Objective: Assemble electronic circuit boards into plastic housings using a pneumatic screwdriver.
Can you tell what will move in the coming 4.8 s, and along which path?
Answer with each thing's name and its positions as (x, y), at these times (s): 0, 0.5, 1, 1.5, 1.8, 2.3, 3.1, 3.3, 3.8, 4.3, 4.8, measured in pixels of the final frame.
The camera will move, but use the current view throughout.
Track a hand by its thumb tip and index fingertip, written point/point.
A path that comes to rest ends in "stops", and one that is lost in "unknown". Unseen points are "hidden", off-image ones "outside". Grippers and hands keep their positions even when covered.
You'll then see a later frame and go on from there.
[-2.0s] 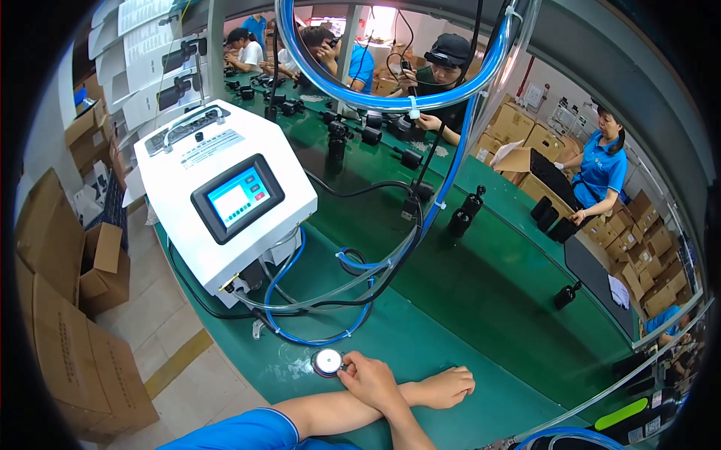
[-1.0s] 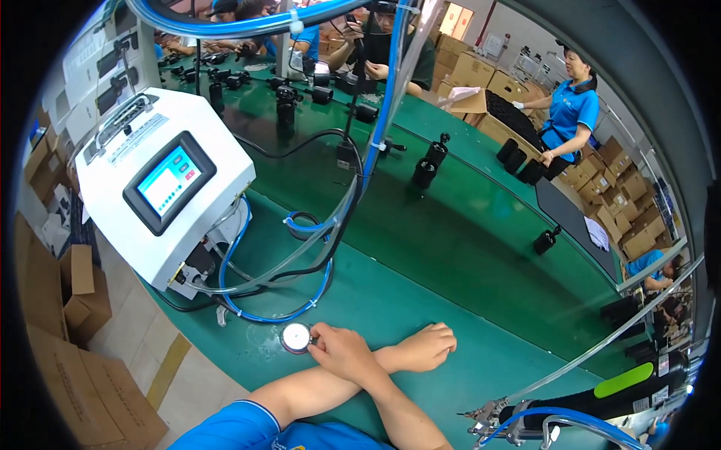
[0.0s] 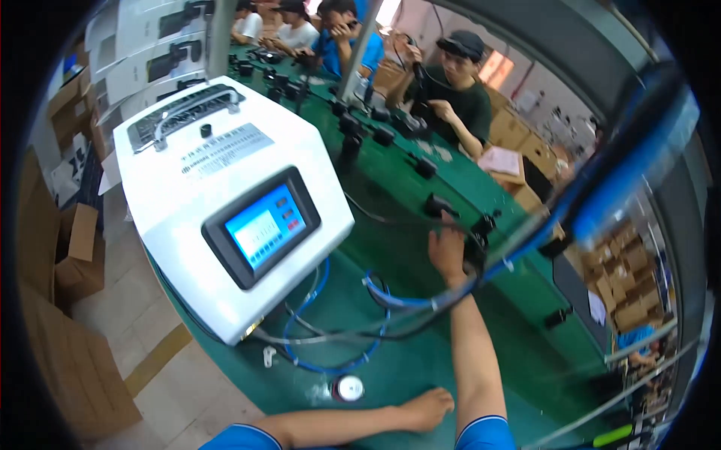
black cylindrical housing with circuit board: (437, 206) (443, 197) (438, 220) (453, 233) (484, 292) (490, 336) (431, 389) (418, 397) (424, 412) (417, 416) (431, 432)
black pneumatic screwdriver with green lever: (603, 443) (603, 443) (603, 443) (603, 443) (603, 443) (603, 443) (603, 443) (603, 443) outside (604, 439) (603, 425)
left hand: (439, 412)/(448, 410) (450, 415)/(454, 410) (453, 415)/(459, 408) (441, 406)/(446, 405) (445, 402)/(449, 400) (437, 373)/(440, 369) (435, 404)/(436, 365) (415, 417)/(415, 376) (420, 428)/(428, 388) (418, 436)/(423, 398) (427, 449)/(437, 416)
right hand: (432, 238)/(442, 217) (427, 212)/(443, 188) (430, 237)/(435, 207) (441, 244)/(456, 224) (459, 305)/(488, 281) (470, 347)/(503, 320) (407, 434)/(440, 401) outside/(431, 443) outside/(575, 427) (620, 428)/(620, 391) (637, 406)/(635, 368)

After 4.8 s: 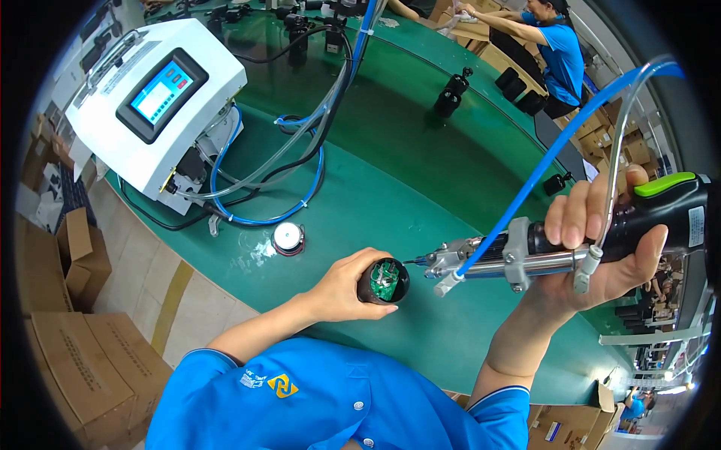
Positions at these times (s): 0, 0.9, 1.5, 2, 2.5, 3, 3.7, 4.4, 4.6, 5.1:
black cylindrical housing with circuit board: (384, 281) (368, 267) (372, 279) (372, 279) (372, 272) (372, 266) (386, 280) (386, 272) (375, 263) (382, 270)
black pneumatic screwdriver with green lever: (603, 234) (612, 227) (607, 231) (616, 253) (626, 270) (624, 264) (604, 259) (602, 252) (629, 250) (606, 251)
left hand: (387, 307)/(390, 261) (394, 275)/(391, 246) (395, 262)/(400, 255) (395, 270)/(402, 267) (395, 285)/(401, 276) (370, 287)/(380, 248) (388, 309)/(392, 260) (391, 300)/(393, 253) (386, 288)/(383, 242) (389, 296)/(388, 247)
right hand: (658, 230)/(631, 154) (646, 229)/(623, 159) (644, 234)/(620, 158) (641, 262)/(617, 174) (631, 281)/(619, 188) (620, 264)/(603, 189) (624, 263)/(602, 180) (619, 250)/(609, 171) (659, 244)/(651, 168) (622, 248)/(609, 177)

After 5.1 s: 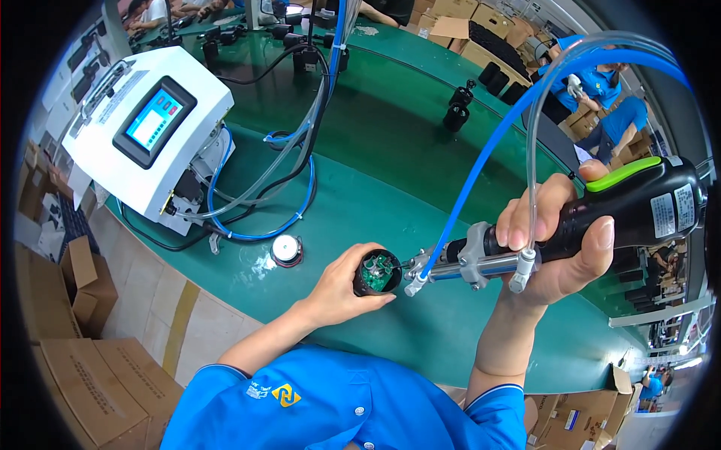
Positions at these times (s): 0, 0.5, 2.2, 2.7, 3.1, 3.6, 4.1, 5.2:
black cylindrical housing with circuit board: (377, 273) (378, 267) (370, 260) (373, 264) (376, 267) (378, 265) (378, 260) hidden
black pneumatic screwdriver with green lever: (577, 223) (572, 219) (583, 216) (571, 218) (566, 219) (576, 216) (610, 218) (582, 232)
left hand: (387, 298)/(382, 251) (388, 292)/(382, 246) (380, 283)/(370, 239) unknown
right hand: (607, 222)/(585, 152) (601, 220)/(576, 145) (625, 212)/(602, 140) (601, 215)/(578, 149) (598, 215)/(574, 151) (603, 210)/(581, 149) (632, 213)/(611, 142) (611, 228)/(587, 152)

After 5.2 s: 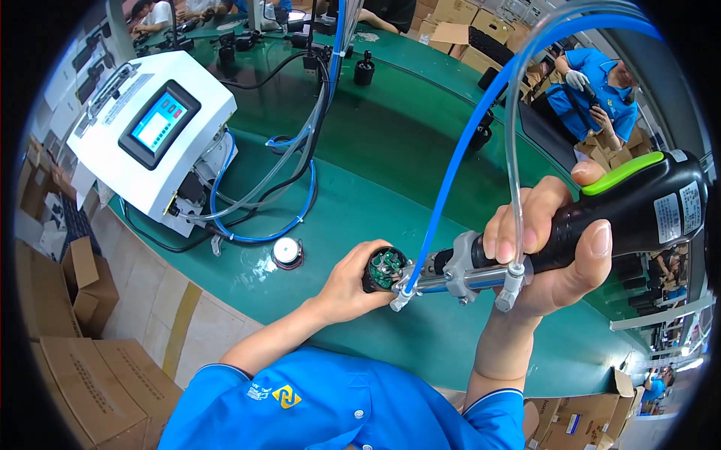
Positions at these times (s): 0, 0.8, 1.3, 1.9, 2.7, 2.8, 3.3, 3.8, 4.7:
black cylindrical housing with circuit board: hidden (393, 257) (389, 230) (377, 200) (458, 119) (462, 104) (459, 131) stops
black pneumatic screwdriver with green lever: (575, 229) (595, 225) (608, 249) (593, 307) stops
right hand: (602, 223)/(577, 150) (610, 225)/(595, 153) (609, 253)/(609, 216) (377, 232)/(410, 199) (457, 120)/(474, 115) (459, 104)/(477, 104) (468, 145)/(477, 142) (496, 177)/(498, 177) (407, 219)/(403, 224)

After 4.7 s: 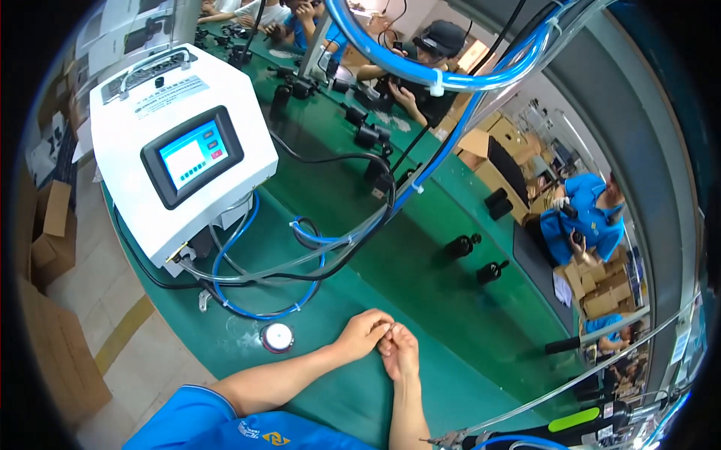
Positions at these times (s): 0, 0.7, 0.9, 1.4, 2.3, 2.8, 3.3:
left hand: (387, 324)/(391, 322) (382, 323)/(380, 326) stops

